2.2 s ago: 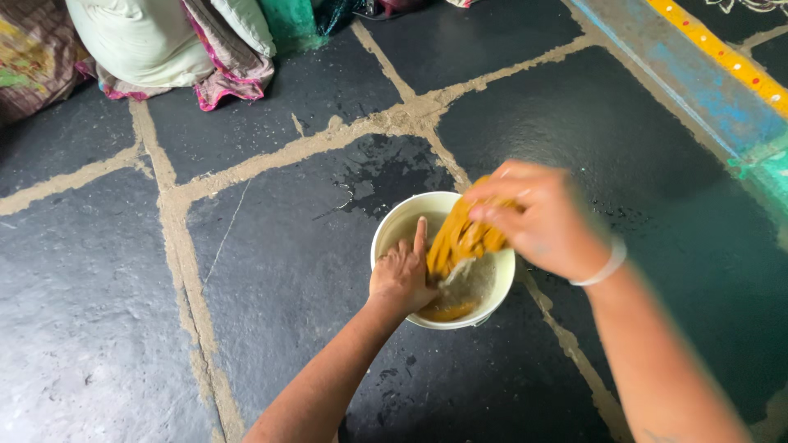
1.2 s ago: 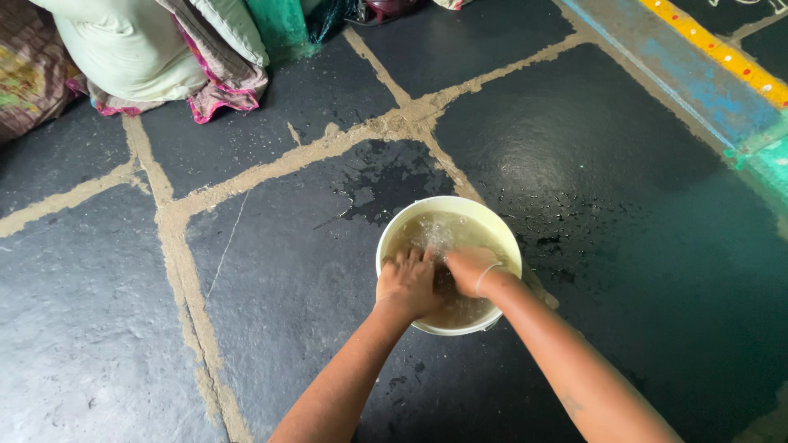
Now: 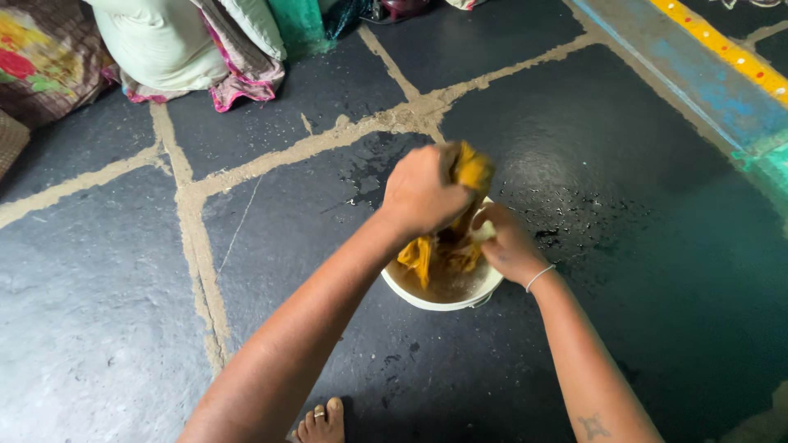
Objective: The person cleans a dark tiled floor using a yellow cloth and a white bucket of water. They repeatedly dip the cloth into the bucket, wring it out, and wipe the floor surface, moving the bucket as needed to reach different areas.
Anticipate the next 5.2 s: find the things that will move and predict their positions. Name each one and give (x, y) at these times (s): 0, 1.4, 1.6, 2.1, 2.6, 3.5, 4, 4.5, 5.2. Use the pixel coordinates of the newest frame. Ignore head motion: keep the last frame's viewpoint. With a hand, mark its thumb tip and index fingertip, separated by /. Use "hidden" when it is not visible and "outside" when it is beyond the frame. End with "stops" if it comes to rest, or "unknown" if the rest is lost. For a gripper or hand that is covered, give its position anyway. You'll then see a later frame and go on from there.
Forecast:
yellow cloth: (451, 215) (453, 248) (476, 211) (454, 194) (446, 181) (459, 229) (465, 253) (499, 144) (499, 173)
left hand: (472, 188)/(464, 172) (439, 250)/(465, 228) (492, 190)/(492, 166) (469, 167)/(461, 138) (472, 124)/(453, 115) (436, 294)/(451, 266) (451, 250)/(471, 242) (501, 129)/(536, 72) (441, 280)/(446, 274)
right hand: (488, 240)/(474, 222) (501, 233)/(491, 233) (488, 226)/(502, 211) (489, 236)/(502, 230) (437, 275)/(444, 274) (480, 234)/(479, 229) (496, 223)/(495, 215) (497, 221)/(507, 211) (491, 222)/(489, 219)

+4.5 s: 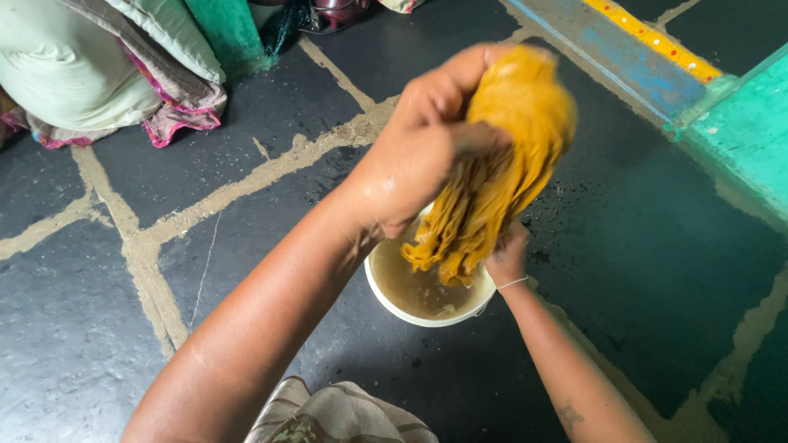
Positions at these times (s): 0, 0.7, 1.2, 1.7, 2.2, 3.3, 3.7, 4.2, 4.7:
yellow cloth: (499, 166) (488, 188) (483, 197) (419, 196) (456, 240) (433, 241) (427, 263) (425, 261) (429, 279)
left hand: (498, 149)/(531, 86) (427, 291)/(431, 283) (497, 177)/(508, 161) (360, 148)/(361, 125) (440, 169)/(476, 194) (443, 261)/(417, 238) (438, 243)/(444, 240) (460, 253)/(456, 237) (446, 244)/(432, 238)
right hand: (477, 226)/(485, 214) (471, 227)/(468, 223) (436, 246)/(439, 219) (460, 246)/(468, 213) (511, 227)/(489, 175) (420, 210)/(432, 208) (470, 201)/(438, 159) (401, 195)/(400, 181) (418, 200)/(419, 204)

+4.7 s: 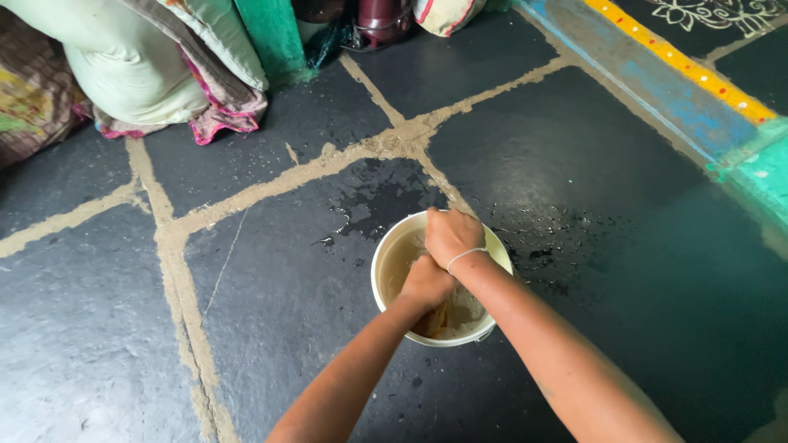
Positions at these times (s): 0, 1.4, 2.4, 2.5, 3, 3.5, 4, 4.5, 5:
yellow cloth: (440, 302) (444, 300) (455, 275) (447, 289) (458, 299) (449, 317) (449, 296) (475, 299) (445, 314)
left hand: (459, 268)/(446, 260) (484, 270)/(483, 267) (426, 243)/(476, 266) (434, 251)/(468, 261) (464, 276)/(483, 280) (479, 305)/(474, 305) (471, 282)/(468, 279) (478, 253)/(485, 247) (477, 282)/(472, 287)
right hand: (435, 221)/(437, 225) (430, 199)/(428, 203) (446, 304)/(441, 297) (430, 348)/(427, 342) (501, 247)/(484, 198) (434, 251)/(448, 254) (456, 212)/(444, 201) (451, 196)/(414, 179) (427, 226)/(423, 236)

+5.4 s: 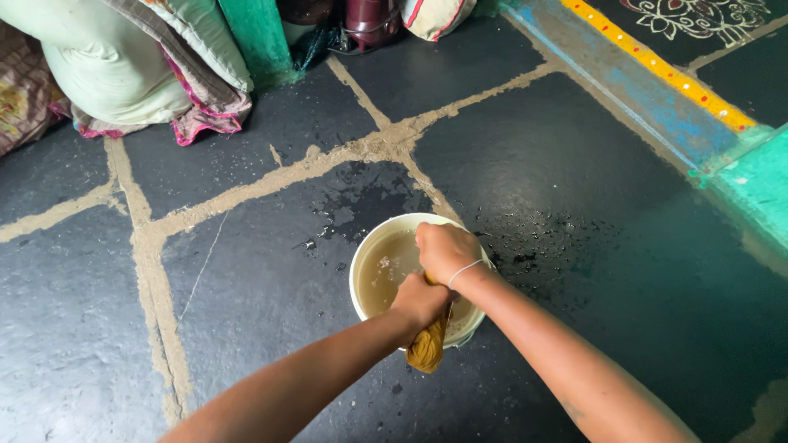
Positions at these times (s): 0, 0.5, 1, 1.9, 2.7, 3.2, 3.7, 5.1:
yellow cloth: (430, 322) (486, 307) (452, 323) (404, 212) (457, 195) (721, 307) (768, 291) outside
left hand: (458, 286)/(451, 291) (460, 257)/(521, 259) (484, 284)/(493, 291) (421, 211)/(404, 199) (486, 221)/(463, 204) (482, 310)/(491, 266) (475, 277)/(470, 230) outside/(786, 356)
right hand: (422, 241)/(420, 241) (494, 184)/(413, 164) (475, 180)/(452, 182) (456, 198)/(455, 183) (476, 271)/(476, 248) (752, 324)/outside outside outside

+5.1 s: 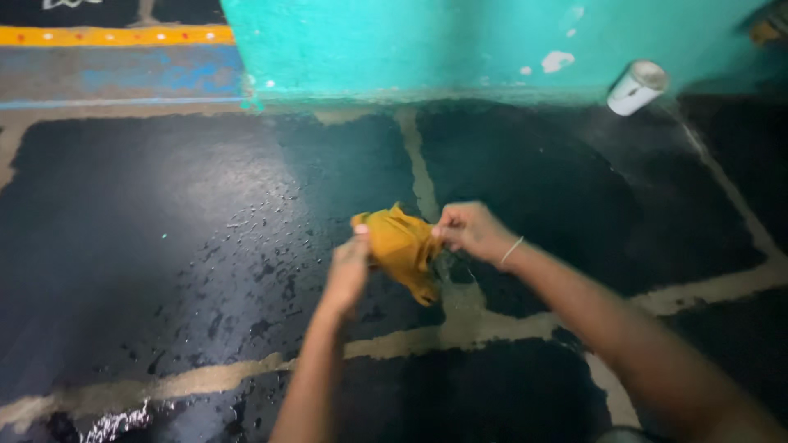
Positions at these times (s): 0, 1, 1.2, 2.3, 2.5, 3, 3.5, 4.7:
yellow cloth: (400, 246) (382, 255) (373, 224) (401, 285) (391, 268) (315, 187) (240, 329) (393, 214)
left hand: (362, 226)/(382, 241) (289, 254)/(294, 255) (203, 245)/(209, 255) (391, 225)/(409, 230) (364, 203)/(359, 219) outside (53, 237)/(70, 224) (316, 249)/(310, 230)
right hand: (435, 230)/(442, 235) (477, 198)/(489, 202) (544, 161)/(553, 167) (413, 237)/(410, 221) (400, 231)/(404, 222) (573, 82)/(573, 82) unknown

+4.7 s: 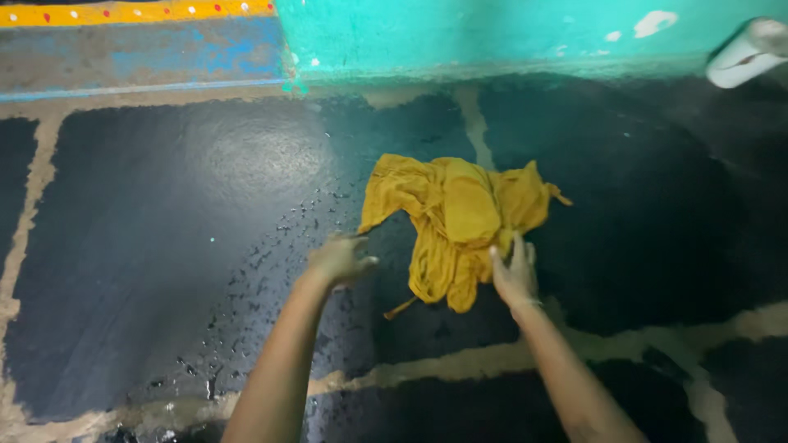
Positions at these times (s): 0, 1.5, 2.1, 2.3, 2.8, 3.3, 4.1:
yellow cloth: (458, 221) (405, 148) (338, 235) (424, 183) (374, 143) (319, 197) (494, 275)
left hand: (378, 264)/(368, 239) (333, 237)/(294, 234) (316, 251)/(298, 234) (316, 245)/(299, 233) (315, 241)/(298, 227) (315, 244)/(299, 230) (304, 280)/(277, 264)
right hand: (491, 249)/(511, 231) (371, 136)/(382, 109) (347, 214)/(336, 223) (453, 145)/(448, 147) (352, 138)/(367, 111) (329, 193)/(320, 170) (504, 287)/(512, 265)

